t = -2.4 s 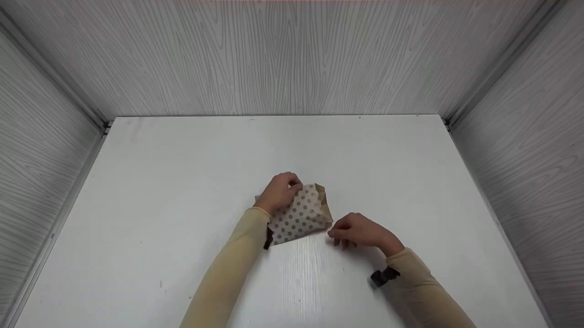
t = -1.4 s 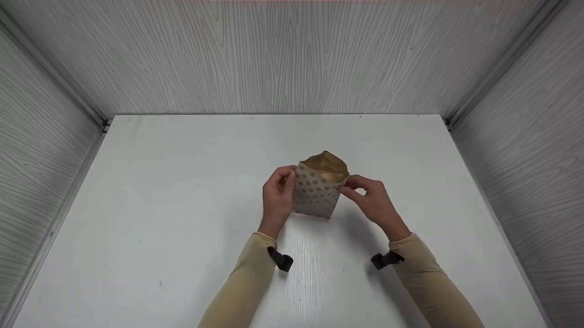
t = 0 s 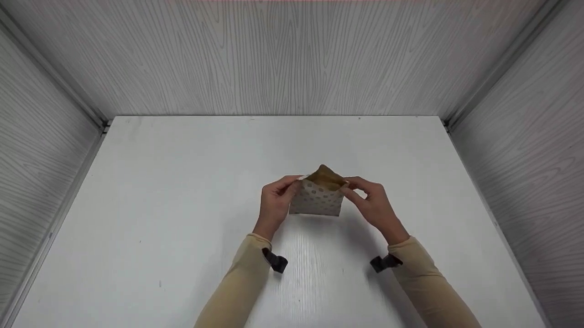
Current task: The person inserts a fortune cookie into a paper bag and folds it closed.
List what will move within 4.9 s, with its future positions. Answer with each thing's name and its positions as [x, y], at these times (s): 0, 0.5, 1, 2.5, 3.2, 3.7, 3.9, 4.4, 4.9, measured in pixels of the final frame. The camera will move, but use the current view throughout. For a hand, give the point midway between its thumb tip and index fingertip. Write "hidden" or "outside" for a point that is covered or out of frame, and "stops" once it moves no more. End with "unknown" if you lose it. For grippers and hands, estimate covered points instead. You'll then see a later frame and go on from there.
polka dot paper bag: [318, 195] [322, 202] [321, 204] [323, 208] [322, 211] [324, 205] stops
left hand: [299, 176] [302, 182] [301, 179] [307, 180] [302, 181] [309, 180] [309, 181] [314, 184] [313, 186]

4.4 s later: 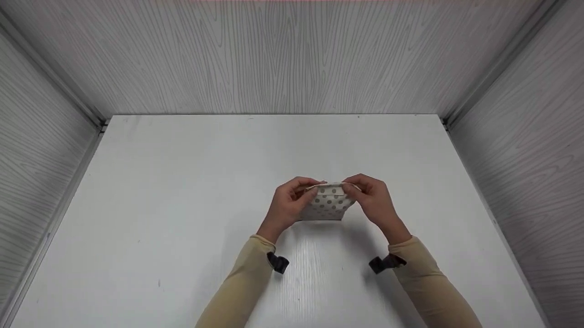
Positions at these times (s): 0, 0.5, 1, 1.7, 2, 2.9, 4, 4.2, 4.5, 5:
polka dot paper bag: [324, 202] [324, 204] [323, 209] [324, 204] [326, 214] [326, 212] [317, 213] [315, 210] [312, 207] [315, 211]
left hand: [314, 183] [312, 185] [312, 187] [314, 183] [317, 186] [316, 188] [301, 182] stops
right hand: [337, 182] [335, 186] [337, 188] [333, 186] [325, 190] [323, 192] [331, 190] stops

